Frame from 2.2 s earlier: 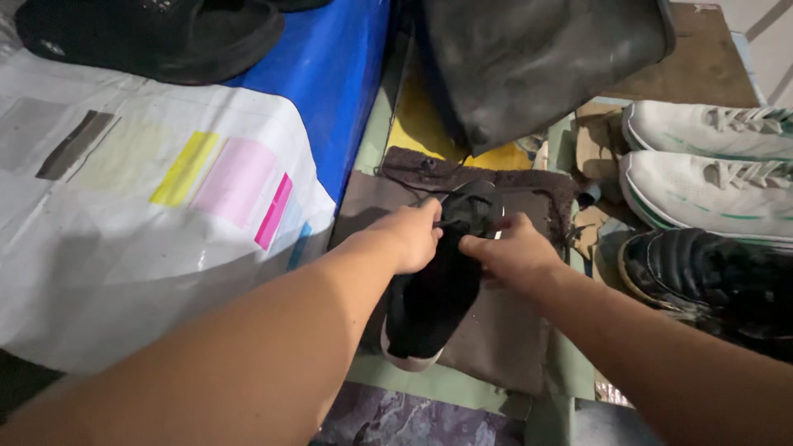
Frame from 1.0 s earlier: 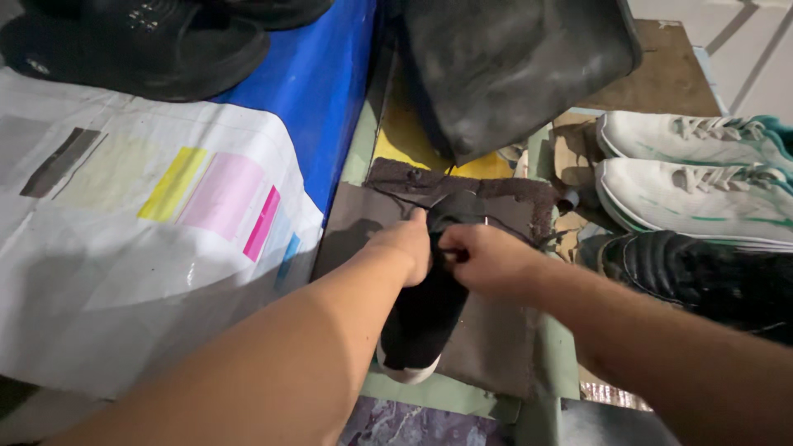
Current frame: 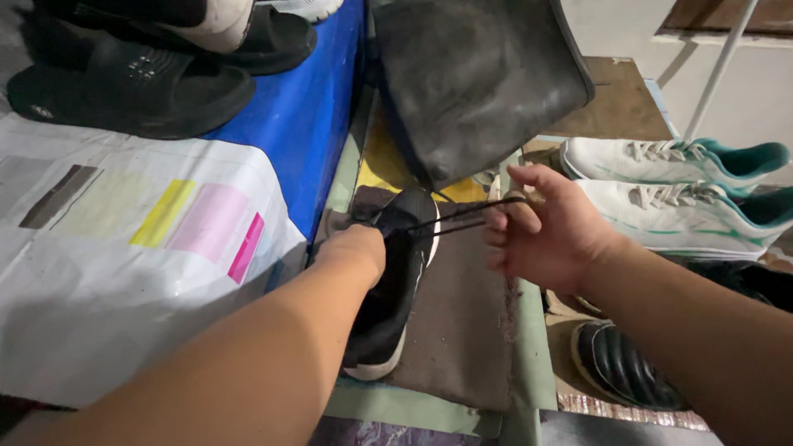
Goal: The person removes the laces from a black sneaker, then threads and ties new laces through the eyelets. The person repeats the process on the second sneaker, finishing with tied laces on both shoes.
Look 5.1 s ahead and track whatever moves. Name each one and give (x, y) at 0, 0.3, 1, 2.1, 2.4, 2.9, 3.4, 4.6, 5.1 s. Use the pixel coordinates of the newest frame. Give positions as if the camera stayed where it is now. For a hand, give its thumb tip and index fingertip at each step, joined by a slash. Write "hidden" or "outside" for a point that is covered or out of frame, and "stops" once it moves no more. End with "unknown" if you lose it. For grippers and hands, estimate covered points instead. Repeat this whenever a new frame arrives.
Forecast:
black sneaker with white sole: (389, 285) (388, 294) (390, 302) (386, 298) (388, 297) (389, 300) (388, 297) stops
black shoelace: (461, 216) (451, 215) (416, 250) (476, 243) (507, 283) (398, 247) (424, 273) (399, 254) (429, 322)
left hand: (362, 256)/(362, 249) (360, 271)/(364, 260) (385, 260)/(374, 264) (378, 255)/(367, 261) (383, 253)/(370, 257) (388, 245)/(373, 256) (381, 240)/(368, 253) (375, 268)/(374, 257) (387, 245)/(368, 244)
right hand: (500, 176)/(504, 220) (510, 189)/(511, 214) (429, 231)/(432, 218) (546, 235)/(562, 239) (530, 261)/(526, 251) (399, 250)/(400, 242) (434, 268)/(435, 265) (396, 257)/(400, 261) (398, 284)/(404, 297)

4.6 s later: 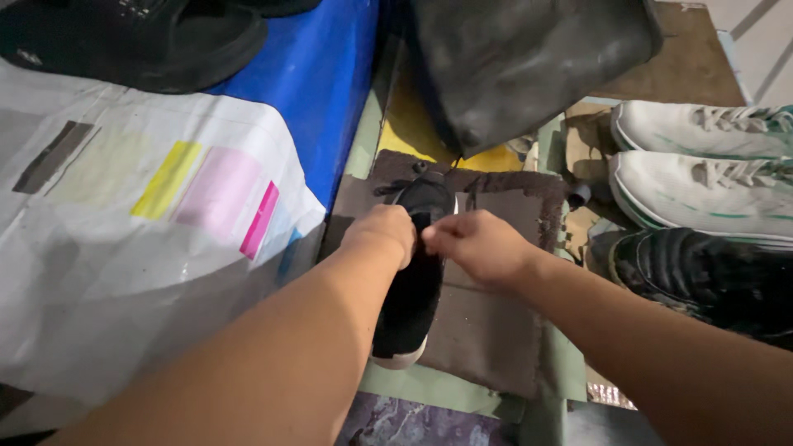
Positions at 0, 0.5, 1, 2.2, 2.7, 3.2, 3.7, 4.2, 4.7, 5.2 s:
black sneaker with white sole: (414, 273) (409, 275) (423, 277) (462, 267) (455, 274) (442, 258) (449, 257) (461, 263) stops
black shoelace: (426, 233) (457, 311) (472, 341) (395, 153) (371, 203) (419, 199) (390, 255) (479, 230) (528, 80) outside
left hand: (399, 246)/(397, 233) (413, 222)/(392, 219) (437, 228)/(422, 220) (364, 162)/(351, 158) (452, 207)/(457, 200) (427, 196)/(435, 193) (398, 183)/(404, 183) (460, 171)/(463, 177) outside/(578, 49) outside
right hand: (424, 237)/(427, 241) (425, 269)/(431, 282) (443, 245)/(445, 236) (495, 240)/(501, 233) (466, 232)/(469, 220) (470, 216)/(475, 214) (467, 213)/(498, 210) (517, 263)/(504, 246) outside outside

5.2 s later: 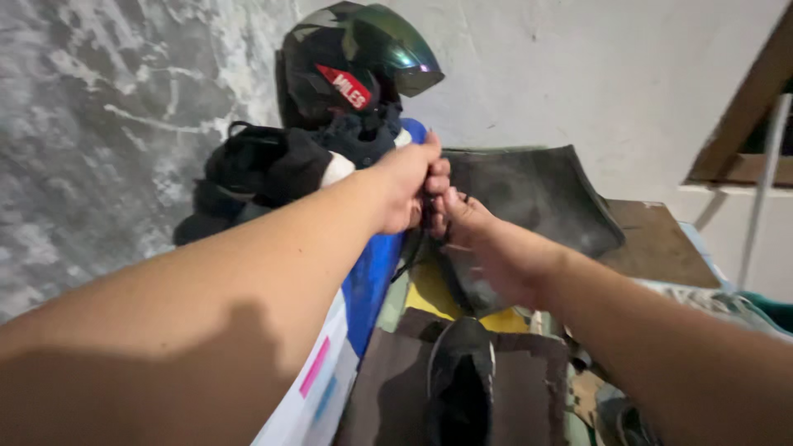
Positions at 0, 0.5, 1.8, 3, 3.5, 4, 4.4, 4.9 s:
black sneaker with white sole: (461, 390) (461, 390) (461, 390) (481, 394) (401, 359) (388, 342) stops
black sneaker with white sole: (275, 167) (275, 167) (269, 173) (550, 372) (502, 372) (477, 386) (471, 391) (458, 398)
black shoelace: (424, 229) (319, 274) (213, 300) (195, 284) stops
black shoelace: (238, 129) (238, 129) (238, 129) (238, 129) (238, 129) (475, 355) (462, 360) (449, 358)
left hand: (439, 135)/(435, 172) (193, 178)/(197, 222) (212, 218)/(205, 213) (461, 379)/(459, 332) (380, 346)/(376, 332) (476, 377)/(477, 338) (454, 370)/(453, 343) (444, 375)/(448, 344)
right hand: (454, 196)/(430, 202) (261, 249)/(261, 219) (304, 193)/(302, 155) (575, 386)/(585, 355) (530, 375)/(539, 350) (494, 404)/(504, 374) (482, 413)/(499, 378) (475, 395)/(472, 350)

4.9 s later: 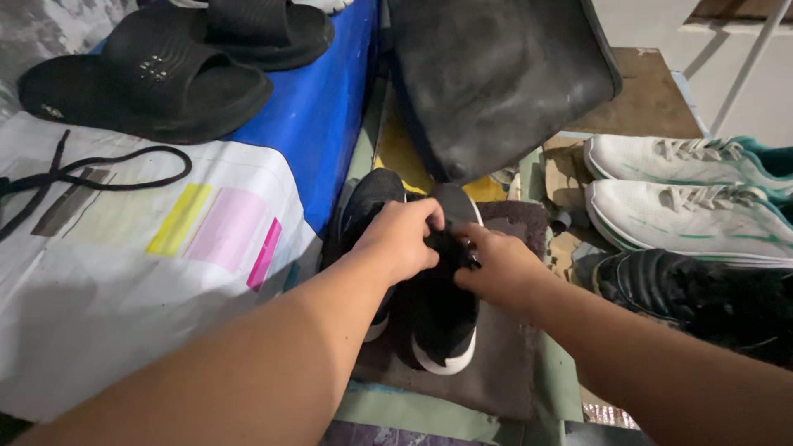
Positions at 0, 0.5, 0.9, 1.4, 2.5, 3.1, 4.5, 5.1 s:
black shoelace: (451, 243) (434, 237) (442, 236) (482, 217) (436, 238) (424, 229) (439, 240) (447, 223)
left hand: (431, 259)/(435, 226) (427, 257)/(420, 230) (425, 256)/(423, 228) (421, 258)/(412, 230) (423, 246)/(427, 243) (370, 183)/(319, 157) (422, 272)/(423, 245) (444, 229)/(440, 227)
right hand: (465, 276)/(459, 230) (451, 237)/(432, 212) (461, 232)/(464, 230) (567, 141)/(562, 143) (452, 268)/(464, 249) (459, 283)/(465, 234) (466, 286)/(456, 239) (460, 269)/(462, 244)

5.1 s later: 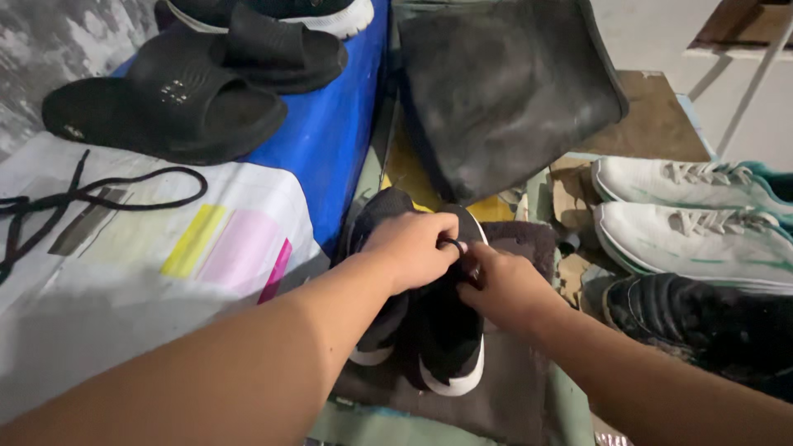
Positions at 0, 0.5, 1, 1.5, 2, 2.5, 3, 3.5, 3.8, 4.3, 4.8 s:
black sneaker with white sole: (452, 304) (449, 283) (447, 280) (443, 288) (444, 286) (445, 282) (443, 286) (460, 290) (465, 304) (467, 314) (452, 306)
black shoelace: (456, 250) (441, 245) (459, 252) (429, 238) (434, 244) (452, 252) (436, 243) (455, 253) (457, 260) (507, 264) (507, 249)
left hand: (451, 250)/(446, 248) (416, 232)/(423, 232) (449, 271)/(442, 266) (396, 202)/(407, 204) (406, 212)/(412, 206) (436, 256)/(440, 257) (421, 223)/(424, 226) (449, 263)/(435, 235) (458, 311)/(442, 265) (430, 306)/(434, 267) (412, 294)/(412, 264)
right hand: (466, 291)/(468, 265) (479, 289)/(484, 262) (464, 281)/(457, 247) (466, 290)/(454, 251) (466, 289)/(457, 250) (460, 284)/(466, 257) (469, 283)/(470, 258) (495, 284)/(469, 248) (500, 313)/(471, 273) (524, 229)/(534, 261) (551, 224)/(549, 260)

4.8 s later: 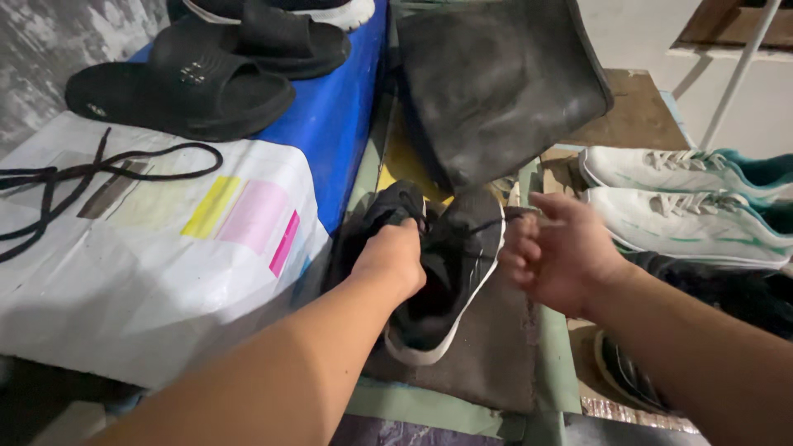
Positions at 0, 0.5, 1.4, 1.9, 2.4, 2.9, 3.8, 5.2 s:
black sneaker with white sole: (446, 278) (444, 278) (456, 280) (452, 283) (452, 287) (458, 280) (464, 288) (454, 280)
black shoelace: (496, 221) (506, 220) (514, 199) (514, 199) (456, 250) (450, 257) (485, 256) (631, 179)
left hand: (408, 266)/(408, 240) (414, 266)/(408, 238) (433, 278)/(449, 228) (425, 280)/(447, 240) (413, 290)/(442, 262) (424, 282)/(426, 253) (423, 275)/(428, 252) (416, 275)/(420, 251)
right hand: (536, 195)/(534, 227) (559, 174)/(574, 211) (461, 274)/(458, 240) (473, 300)/(455, 237) (474, 309)/(453, 253) (479, 301)/(473, 275) (510, 220)/(504, 244) (594, 199)/(591, 205)

